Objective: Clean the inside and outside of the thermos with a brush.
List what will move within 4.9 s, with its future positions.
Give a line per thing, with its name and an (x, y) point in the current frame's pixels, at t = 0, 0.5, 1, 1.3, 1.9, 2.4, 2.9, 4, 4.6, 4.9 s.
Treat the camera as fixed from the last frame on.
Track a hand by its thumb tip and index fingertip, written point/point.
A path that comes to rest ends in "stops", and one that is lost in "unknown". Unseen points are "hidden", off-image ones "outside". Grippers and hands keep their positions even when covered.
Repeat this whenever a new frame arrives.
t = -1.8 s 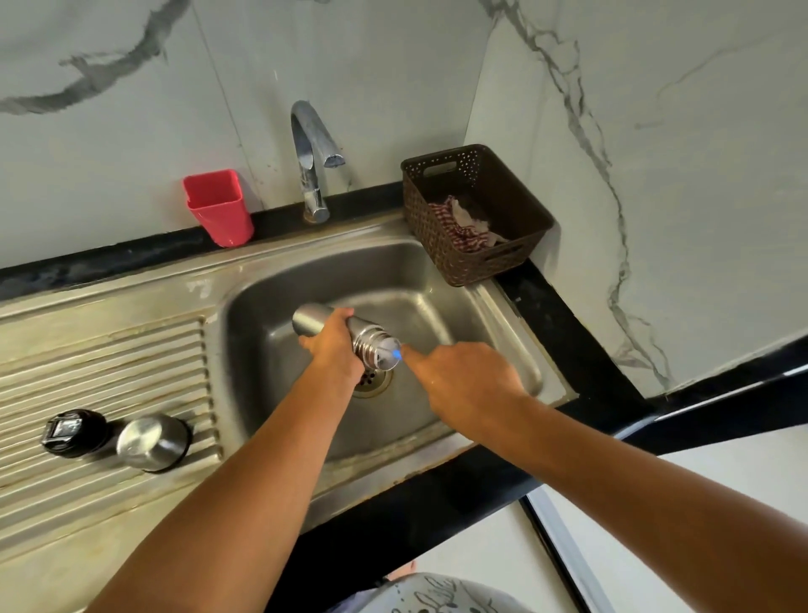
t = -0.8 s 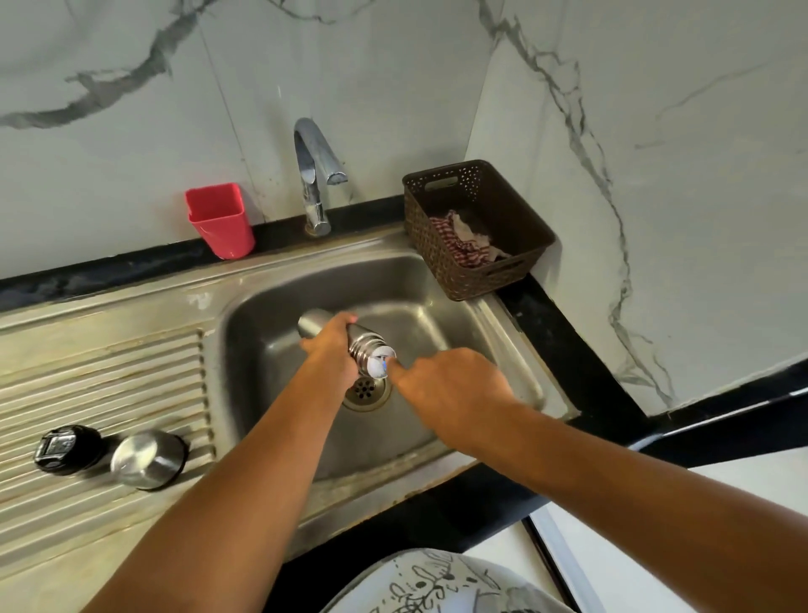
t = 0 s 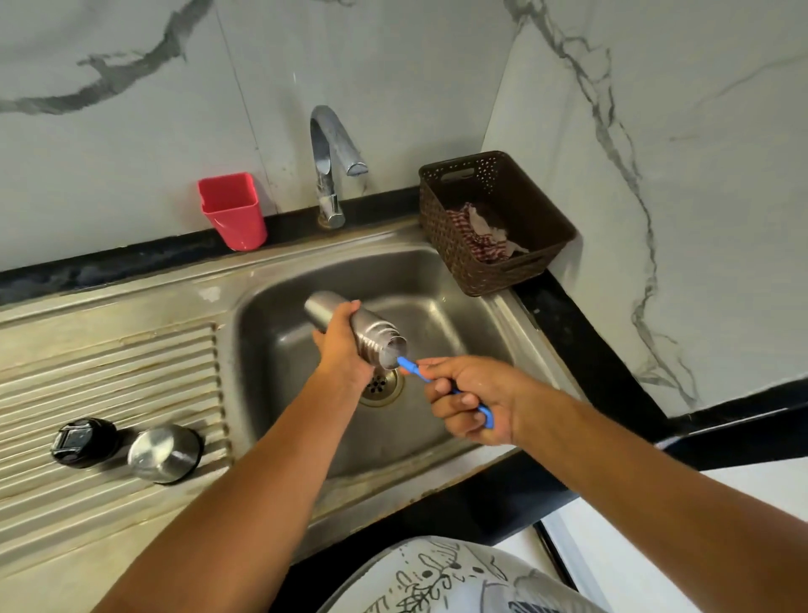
stainless steel thermos: (361, 326) (360, 330) (360, 334) (345, 325) (364, 325) (303, 276) (261, 267) (249, 279) (332, 313) (357, 342)
blue and white bottle brush: (407, 364) (409, 363) (398, 357) (397, 349) (415, 364) (383, 325) (397, 339) (458, 339) (410, 346) (379, 320)
left hand: (359, 303)/(335, 317) (360, 304)/(321, 323) (364, 310)/(318, 330) (350, 304)/(293, 332) (371, 306)/(322, 318) (319, 257)/(260, 265) (274, 245)/(215, 263) (253, 257)/(206, 274) (313, 293)/(303, 290) (343, 302)/(352, 309)
right hand: (426, 377)/(407, 373) (429, 376)/(413, 374) (450, 372)/(393, 332) (477, 371)/(409, 335) (431, 372)/(405, 348) (409, 343)/(413, 357) (447, 357)/(462, 373) (499, 352)/(497, 369) (443, 406)/(428, 384) (412, 382)/(397, 358)

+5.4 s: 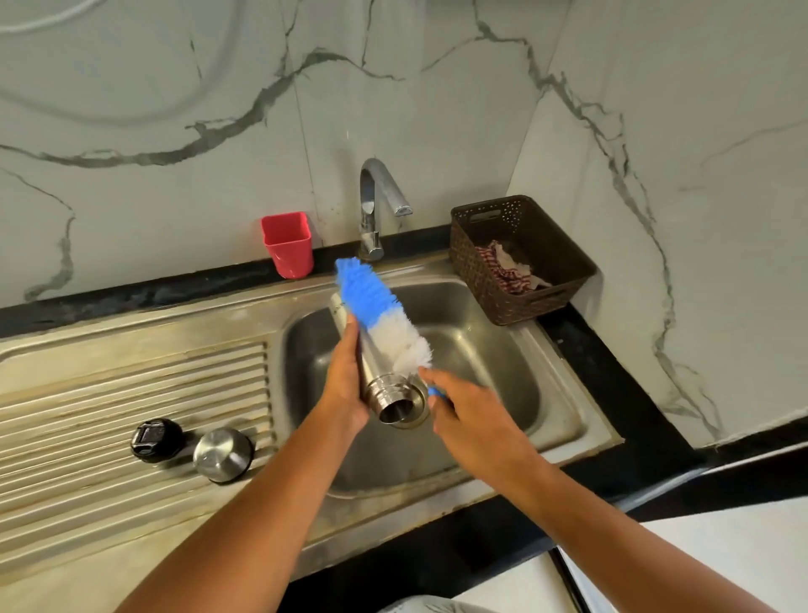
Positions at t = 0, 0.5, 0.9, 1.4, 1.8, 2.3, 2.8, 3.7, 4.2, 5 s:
stainless steel thermos: (372, 359) (359, 352) (351, 358) (338, 368) (336, 352) (359, 356) (347, 346) (387, 375) (372, 371) (366, 366)
blue and white bottle brush: (400, 341) (383, 334) (368, 339) (352, 354) (356, 356) (368, 319) (375, 337) (398, 291) (455, 333) (425, 332)
left hand: (359, 319)/(391, 330) (351, 310)/(367, 326) (333, 314)/(374, 328) (320, 310)/(365, 331) (326, 310)/(365, 320) (349, 307)/(386, 325) (348, 320)/(372, 330) (415, 388)/(391, 343) (404, 372)/(371, 339) (388, 387)/(378, 339)
right hand: (433, 393)/(416, 362) (408, 389)/(395, 360) (393, 397)/(383, 366) (377, 412)/(365, 378) (382, 416)/(371, 380) (389, 375)/(380, 345) (396, 393)/(383, 366) (411, 332)/(401, 332) (508, 375)/(478, 346) (477, 351)/(450, 341)

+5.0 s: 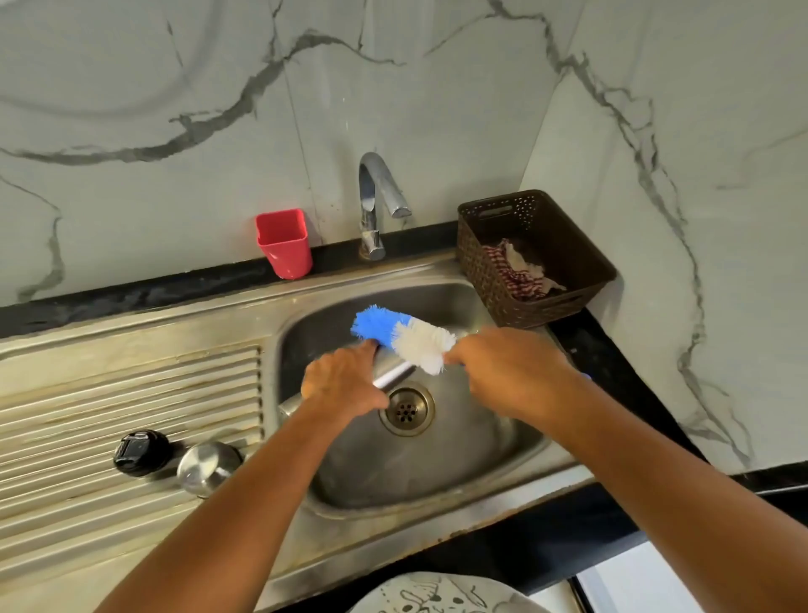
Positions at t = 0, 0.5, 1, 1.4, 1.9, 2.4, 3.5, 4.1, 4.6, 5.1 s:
stainless steel thermos: (362, 375) (387, 403) (372, 393) (384, 416) (385, 387) (369, 390) (395, 377) (386, 397) (360, 382) (371, 390)
blue and white bottle brush: (424, 344) (424, 332) (427, 372) (442, 364) (436, 347) (440, 353) (446, 346) (449, 342) (449, 326) (433, 333)
left hand: (386, 399)/(376, 347) (423, 392)/(395, 374) (407, 366)/(388, 346) (411, 393)/(400, 372) (399, 407)/(387, 358) (377, 400)/(384, 348) (418, 390)/(385, 360) (417, 403)/(409, 362) (396, 373)/(374, 358) (407, 388)/(387, 360)
right hand: (479, 367)/(451, 354) (461, 369)/(436, 351) (469, 396)/(446, 380) (481, 386)/(460, 372) (488, 374)/(462, 355) (489, 358)/(471, 350) (477, 371)/(463, 361) (482, 362)/(458, 347) (492, 364)/(475, 339) (478, 365)/(456, 343)

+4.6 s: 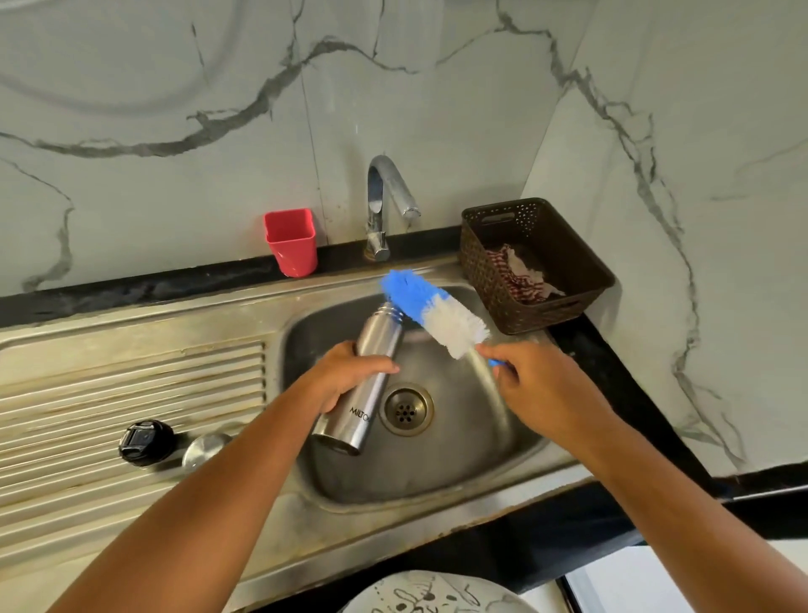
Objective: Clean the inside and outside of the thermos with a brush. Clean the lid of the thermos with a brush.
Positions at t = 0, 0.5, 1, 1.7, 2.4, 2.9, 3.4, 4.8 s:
stainless steel thermos: (365, 379) (375, 387) (303, 342) (175, 333) stops
blue and white bottle brush: (454, 325) (439, 331) (403, 316) (345, 370) (332, 386) (391, 362) (443, 359) (432, 370)
black thermos stopper lid: (146, 442) (146, 442) (146, 442) (146, 442) (145, 442) (340, 373) (409, 363) (394, 412)
left hand: (400, 371)/(378, 356) (411, 385)/(391, 358) (335, 351)/(302, 304) (204, 353)/(161, 314) (134, 481)/(159, 430) (342, 378)/(328, 360) (400, 359)/(395, 354) (402, 428)/(391, 407)
right hand: (496, 362)/(479, 338) (482, 363)/(461, 342) (447, 348)/(433, 328) (389, 404)/(375, 379) (377, 425)/(362, 398) (443, 405)/(422, 378) (478, 388)/(459, 367) (470, 393)/(453, 382)

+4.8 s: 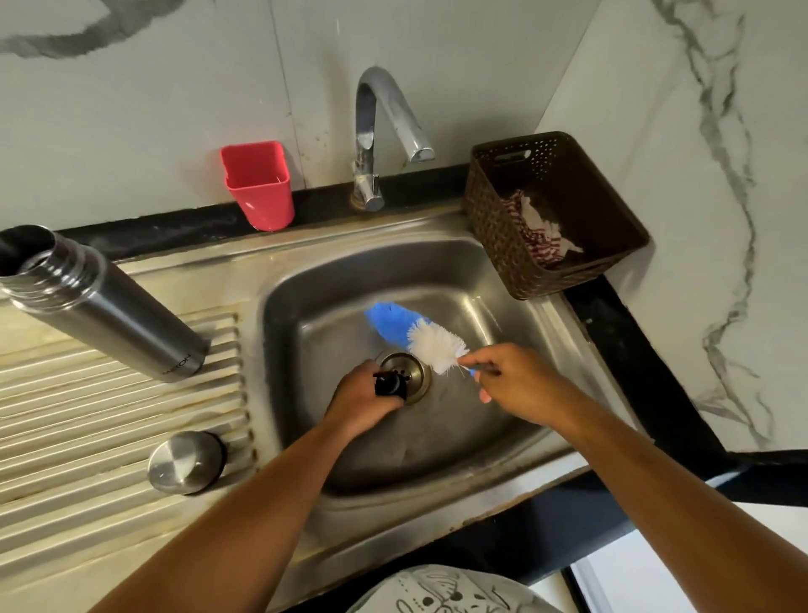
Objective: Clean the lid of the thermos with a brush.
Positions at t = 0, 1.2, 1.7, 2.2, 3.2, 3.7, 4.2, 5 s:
blue and white bottle brush: (437, 345) (431, 335) (428, 343) (432, 320) (439, 352) (437, 337) (444, 325) (449, 327)
black thermos stopper lid: (390, 383) (412, 354) (374, 343) (366, 347) (407, 355) (404, 365) (374, 359) (362, 341)
left hand: (399, 400)/(386, 377) (437, 370)/(404, 339) (413, 354)/(377, 334) (384, 347)/(369, 324) (418, 361)/(402, 347) (418, 367)/(401, 355) (386, 355)/(365, 347) (384, 347)/(359, 329)
right hand: (481, 372)/(460, 357) (484, 359)/(453, 343) (490, 369)/(457, 353) (481, 348)/(458, 334) (478, 373)/(454, 360) (485, 353)/(458, 338) (502, 341)/(474, 332) (511, 333)/(479, 330)

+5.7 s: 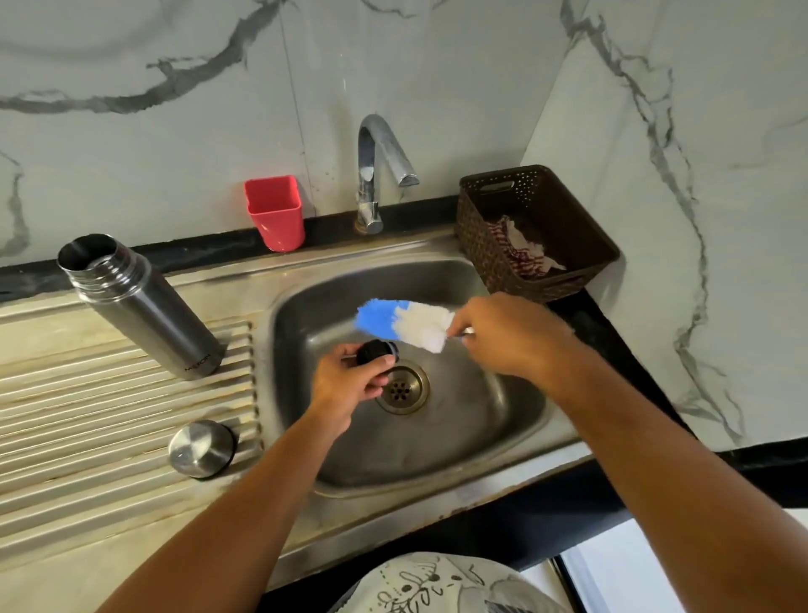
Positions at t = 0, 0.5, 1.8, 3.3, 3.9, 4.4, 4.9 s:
blue and white bottle brush: (423, 325) (426, 320) (410, 331) (412, 341) (397, 384) (376, 357) (383, 368)
black thermos stopper lid: (375, 355) (379, 358) (389, 359) (396, 368) (355, 383) (373, 383) (355, 354)
left hand: (392, 360)/(369, 351) (392, 355)/(375, 347) (393, 359)/(391, 350) (389, 371)/(383, 364) (375, 387)/(361, 378) (378, 380)/(371, 381) (353, 359)/(359, 361)
right hand: (468, 339)/(446, 331) (466, 336)/(450, 325) (445, 359)/(428, 348) (454, 375)/(434, 357) (454, 423)/(429, 401) (413, 405)/(392, 380) (413, 418)/(399, 386)

